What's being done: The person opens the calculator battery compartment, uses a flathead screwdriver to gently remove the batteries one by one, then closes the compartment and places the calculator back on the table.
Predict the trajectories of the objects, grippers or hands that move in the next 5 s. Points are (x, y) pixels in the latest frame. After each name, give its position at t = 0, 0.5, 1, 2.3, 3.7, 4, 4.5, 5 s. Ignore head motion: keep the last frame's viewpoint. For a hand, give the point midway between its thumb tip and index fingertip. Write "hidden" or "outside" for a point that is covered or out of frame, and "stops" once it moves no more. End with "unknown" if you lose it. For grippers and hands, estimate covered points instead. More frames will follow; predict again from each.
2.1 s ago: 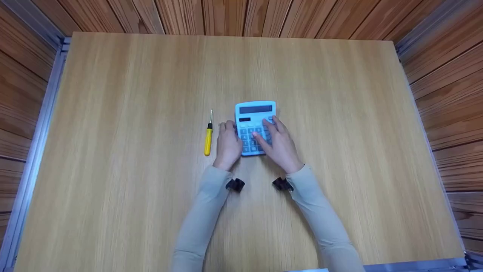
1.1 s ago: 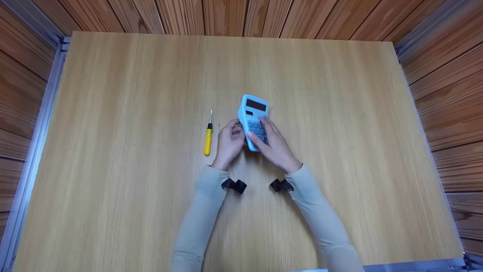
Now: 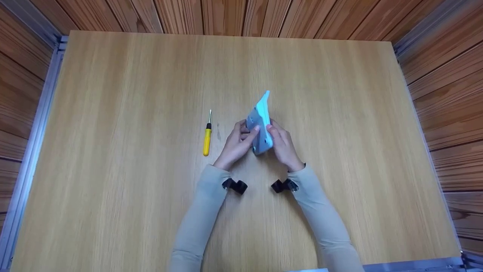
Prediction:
light blue calculator: (260, 125) (258, 126) (257, 126) (256, 131) stops
left hand: (255, 123) (251, 123) (247, 122) (243, 124) (247, 127) stops
right hand: (270, 122) (272, 125) (278, 120) (279, 131) (276, 132) (276, 130) (270, 124) (260, 123)

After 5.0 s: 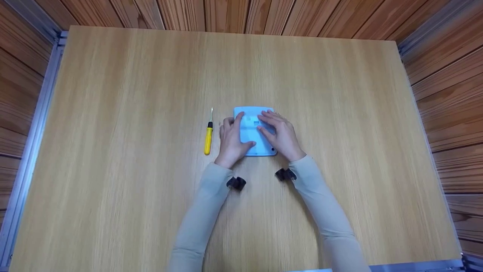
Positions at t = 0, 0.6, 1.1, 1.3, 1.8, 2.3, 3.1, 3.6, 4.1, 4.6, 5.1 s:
light blue battery cover: (255, 119) (254, 118) (254, 118) (254, 118) (254, 113) (255, 112) (262, 111) (275, 113) (284, 115) (289, 117) (291, 119)
right hand: (262, 122) (260, 121) (260, 121) (259, 121) (260, 117) (260, 115) (269, 114) (281, 118) (289, 120) (295, 120) (296, 124)

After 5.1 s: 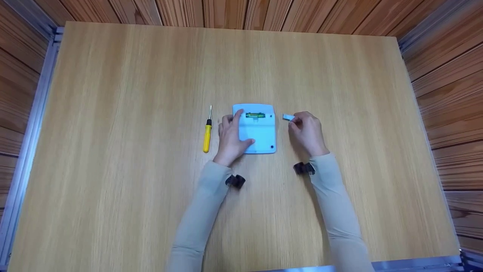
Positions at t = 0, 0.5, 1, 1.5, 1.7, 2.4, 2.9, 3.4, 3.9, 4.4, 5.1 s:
yellow-handled screwdriver: (208, 129) (208, 129) (208, 129) (208, 129) (208, 129) (208, 129) (208, 129) (208, 129) (212, 121) (213, 124) (222, 118)
left hand: (252, 125) (252, 125) (252, 124) (252, 125) (251, 124) (251, 124) (244, 123) (226, 127) (215, 127) (210, 127) (222, 120)
right hand: (295, 122) (295, 122) (286, 117) (272, 122) (269, 125) stops

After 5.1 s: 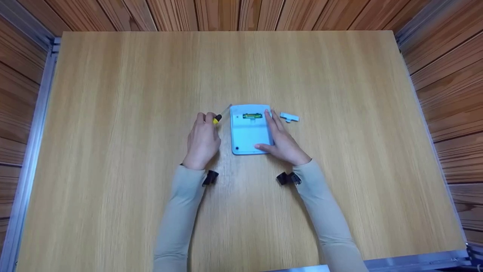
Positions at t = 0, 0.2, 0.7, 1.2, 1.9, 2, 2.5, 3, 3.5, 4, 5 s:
yellow-handled screwdriver: (216, 121) (217, 121) (222, 121) (229, 121) hidden hidden hidden (222, 119) (221, 122) (225, 120) (214, 121)
green battery: (252, 116) (252, 116) (252, 116) (252, 116) (252, 116) (252, 116) (252, 116) (252, 115) (252, 114) (257, 109) (305, 31)
left hand: (219, 122) (221, 123) (228, 122) (234, 121) (243, 122) (246, 121) (241, 120) (230, 121) (230, 123) (234, 118) (218, 121)

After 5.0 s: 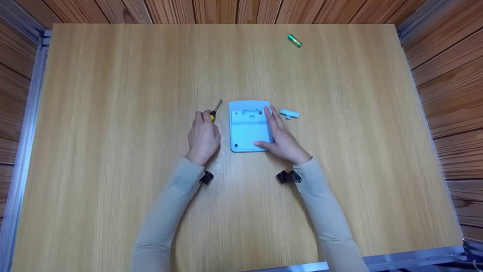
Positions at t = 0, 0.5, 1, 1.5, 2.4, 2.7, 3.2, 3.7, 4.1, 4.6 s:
yellow-handled screwdriver: (212, 118) (211, 121) (211, 121) (209, 121) (209, 127) stops
left hand: (216, 117) (213, 122) (213, 124) (213, 125) (239, 120) (245, 126) stops

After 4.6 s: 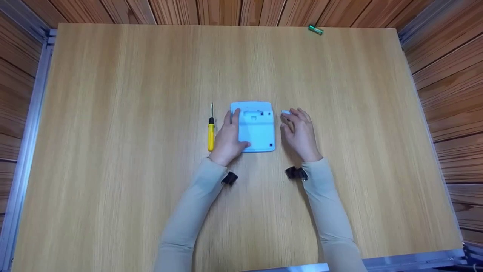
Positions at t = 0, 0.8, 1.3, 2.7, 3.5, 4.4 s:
light blue battery cover: (288, 113) (286, 118) (285, 117) (272, 110) (255, 111) (251, 112)
right hand: (287, 119) (290, 123) (290, 123) (279, 115) (263, 116) (256, 118)

